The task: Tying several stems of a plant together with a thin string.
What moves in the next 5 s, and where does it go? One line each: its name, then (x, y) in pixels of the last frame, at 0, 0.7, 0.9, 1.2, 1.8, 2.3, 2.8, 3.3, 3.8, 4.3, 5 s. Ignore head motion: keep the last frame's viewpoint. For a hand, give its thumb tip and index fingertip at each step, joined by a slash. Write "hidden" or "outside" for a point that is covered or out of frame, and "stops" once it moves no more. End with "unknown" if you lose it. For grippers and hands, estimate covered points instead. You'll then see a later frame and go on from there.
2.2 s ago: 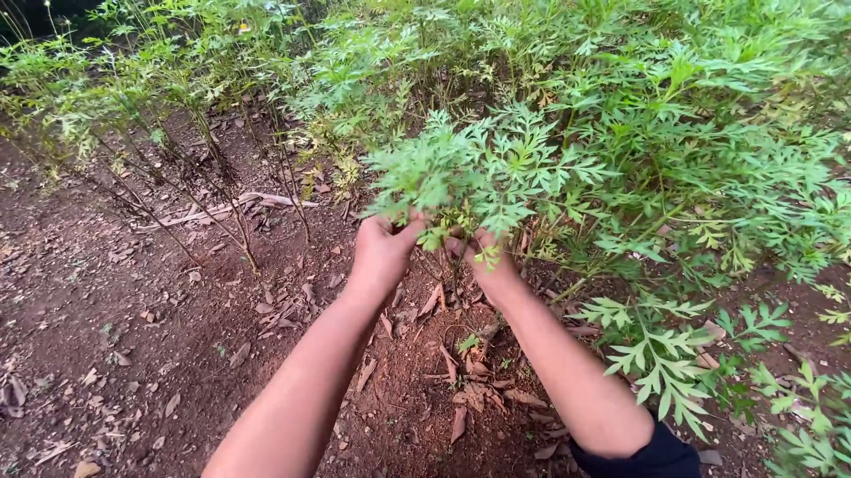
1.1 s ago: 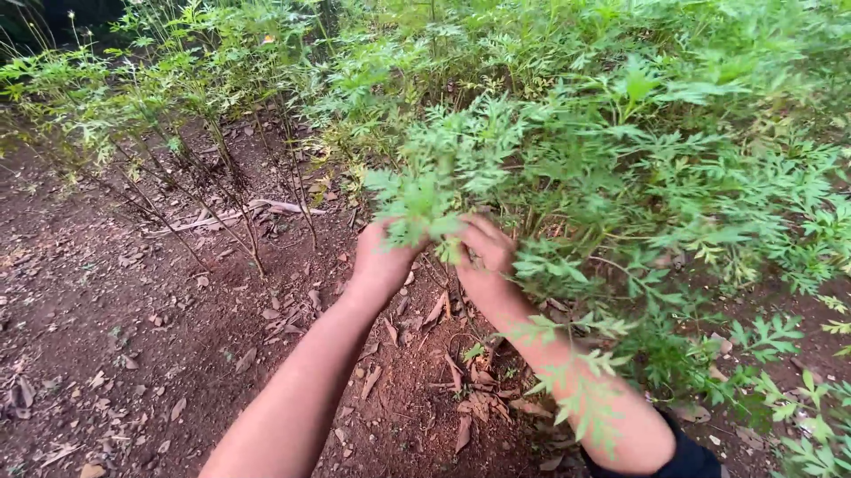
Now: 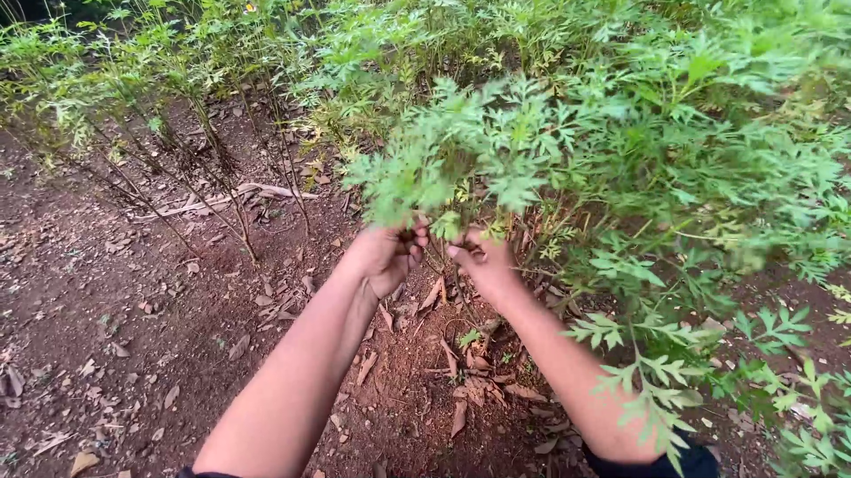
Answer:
bunch of leafy green plant stems: (441, 183) (446, 168) (447, 173) (435, 170) (432, 168) (432, 168) (456, 172) (460, 174) (457, 161) (502, 171) (414, 125)
left hand: (419, 223)/(418, 221) (426, 241)/(428, 236) (445, 268)/(429, 237) (447, 245)/(442, 244) (446, 246)/(441, 250) (450, 251)/(441, 255) (447, 245)/(447, 241) (441, 244)/(446, 251) (430, 254)/(425, 254) (415, 225)/(417, 201) (446, 186)/(438, 183)
right hand: (459, 257)/(455, 241) (455, 258)/(449, 238) (459, 258)/(452, 251) (471, 264)/(459, 264) (460, 247)/(457, 241) (456, 240)/(457, 231) (467, 243)/(463, 236) (467, 245)/(464, 238) (462, 257)/(455, 264) (441, 222)/(463, 191) (464, 171)/(460, 165)

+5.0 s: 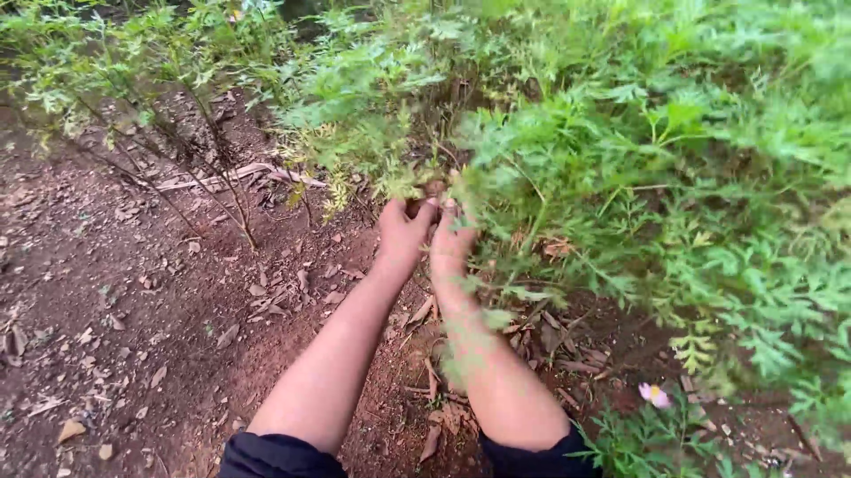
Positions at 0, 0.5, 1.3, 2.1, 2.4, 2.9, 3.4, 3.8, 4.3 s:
bunch of leafy green plant stems: (406, 139) (381, 143) (441, 143) (445, 148) (446, 151) (448, 147) (455, 153) (447, 142) (451, 147)
left hand: (433, 205)/(426, 199) (409, 217)/(410, 201) (445, 224)/(455, 218) (457, 214)/(459, 216) (457, 216)/(460, 218) (455, 218)/(453, 213) (438, 222)/(445, 220) (418, 217)/(419, 199) (435, 218)/(432, 205)
right hand: (450, 193)/(447, 187) (438, 216)/(436, 201) (467, 208)/(465, 209) (465, 224)/(463, 213) (477, 230)/(471, 223) (472, 227)/(468, 212) (476, 232)/(467, 229) (460, 229)/(448, 216) (458, 238)/(451, 216)

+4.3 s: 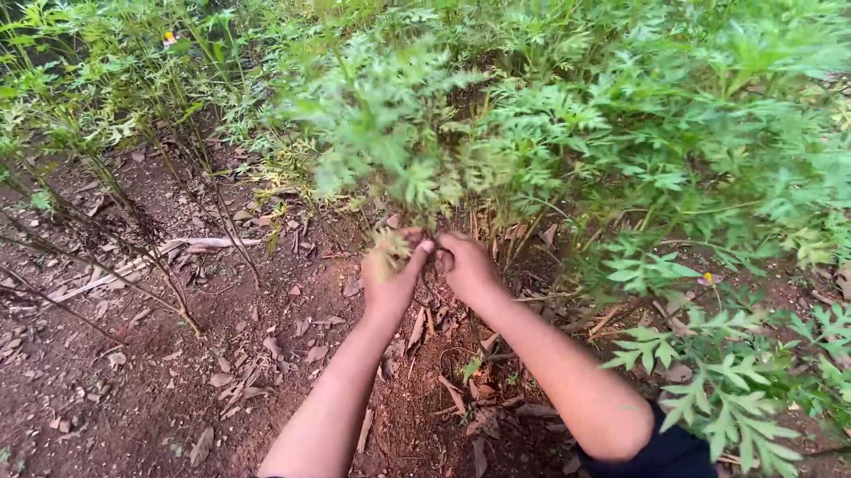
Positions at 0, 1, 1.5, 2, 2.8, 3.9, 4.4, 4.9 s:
bunch of leafy green plant stems: (415, 166) (417, 180) (424, 180) (453, 188) (460, 167) (394, 167) (426, 162) (402, 166)
left hand: (423, 246)/(413, 233) (408, 254)/(417, 251) (419, 239)/(425, 229) (418, 264)/(416, 254) (402, 224)/(389, 211) (401, 241)/(401, 239) (407, 250)/(411, 233) (410, 235)/(417, 230)
right hand: (451, 260)/(435, 239) (472, 263)/(460, 274) (470, 265)/(453, 253) (467, 256)/(465, 259) (462, 230)/(457, 228) (427, 239)/(415, 234) (446, 236)/(440, 215) (444, 242)/(430, 227)

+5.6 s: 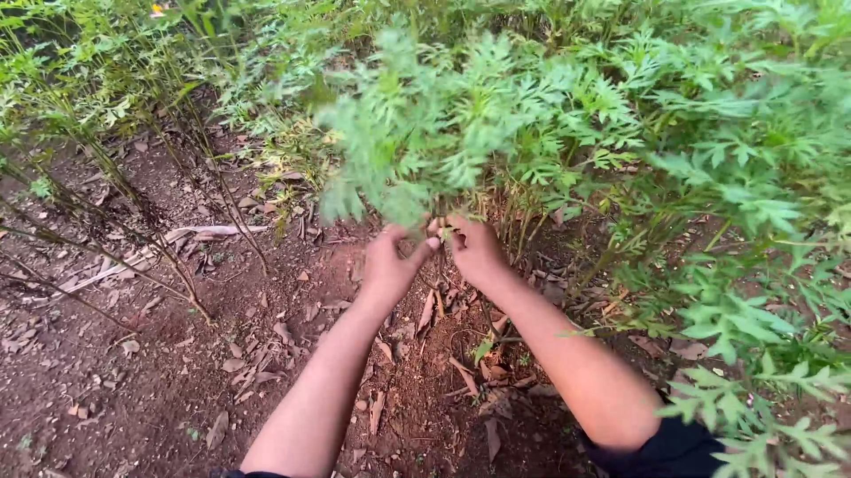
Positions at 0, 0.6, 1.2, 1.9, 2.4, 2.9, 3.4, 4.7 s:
bunch of leafy green plant stems: (425, 157) (402, 163) (402, 172) (402, 166) (417, 175) (411, 178) (433, 156) (349, 172)
left hand: (432, 245)/(420, 227) (416, 231)/(414, 228) (420, 227)/(402, 217) (413, 213)/(390, 211) (434, 253)/(431, 243) (423, 262)/(426, 254) (416, 248)/(425, 253) (349, 238)/(343, 248)
right hand: (456, 240)/(448, 218) (443, 209)/(440, 183) (441, 219)/(435, 204) (436, 252)/(428, 233) (459, 254)/(450, 249) (447, 257)/(437, 229) (457, 242)/(452, 224) (376, 250)/(382, 237)

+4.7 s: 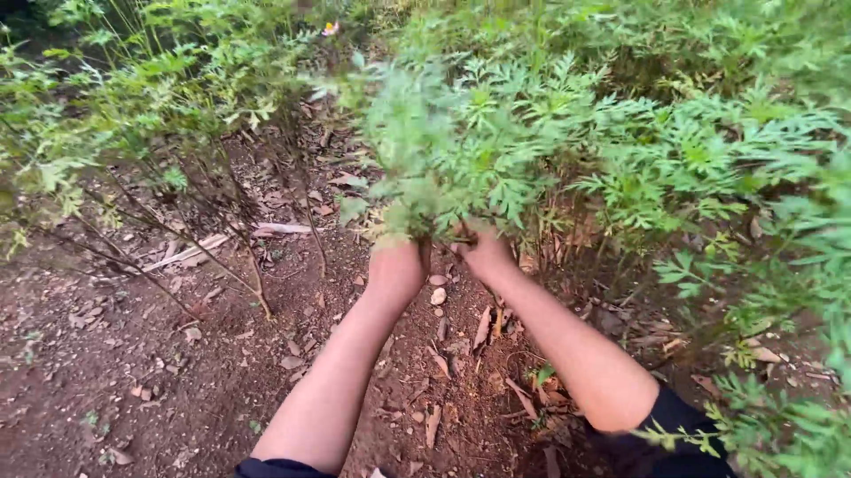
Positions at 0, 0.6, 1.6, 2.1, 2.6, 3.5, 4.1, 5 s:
bunch of leafy green plant stems: (436, 173) (448, 174) (440, 176) (414, 186) (419, 184) (424, 192) (429, 190) (442, 186)
left hand: (430, 238)/(420, 247) (466, 253)/(460, 241) (467, 254)/(449, 239) (465, 265)/(454, 266) (453, 264)/(447, 267) (457, 271)/(451, 276) stops
right hand: (452, 252)/(458, 240) (472, 254)/(475, 237) (481, 268)/(470, 251) (487, 266)/(478, 257) (486, 279)/(473, 245) (486, 266)/(478, 252) (506, 259)/(492, 247) (502, 269)/(488, 248)

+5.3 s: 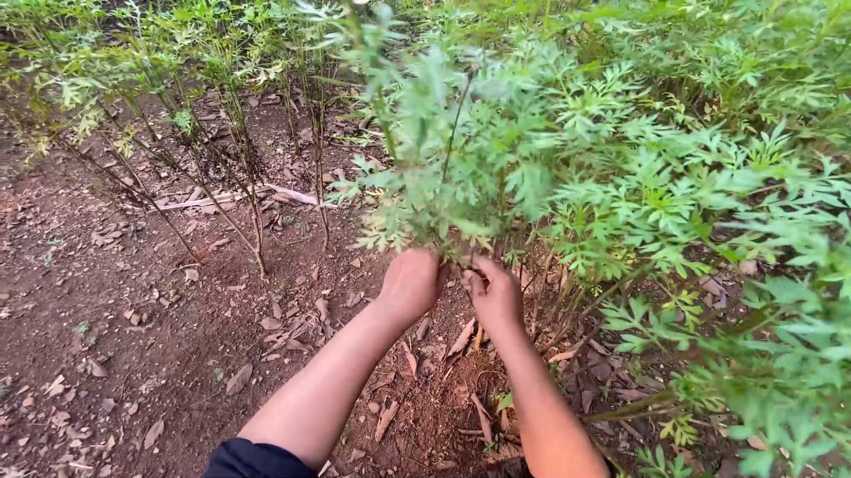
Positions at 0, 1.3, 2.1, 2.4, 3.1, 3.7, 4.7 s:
bunch of leafy green plant stems: (439, 183) (484, 171) (484, 154) (465, 168) (503, 161) (483, 168) (444, 133)
left hand: (442, 269)/(434, 273) (463, 265)/(467, 241) (445, 234)/(429, 220) (447, 239)/(443, 239) (417, 248)/(427, 234) (433, 250)/(439, 250) (473, 192)/(440, 176)
right hand: (477, 278)/(471, 257) (443, 266)/(447, 240) (466, 239)/(462, 221) (453, 232)/(456, 211) (475, 217)/(477, 213) (462, 227)/(469, 222) (491, 233)/(485, 209)

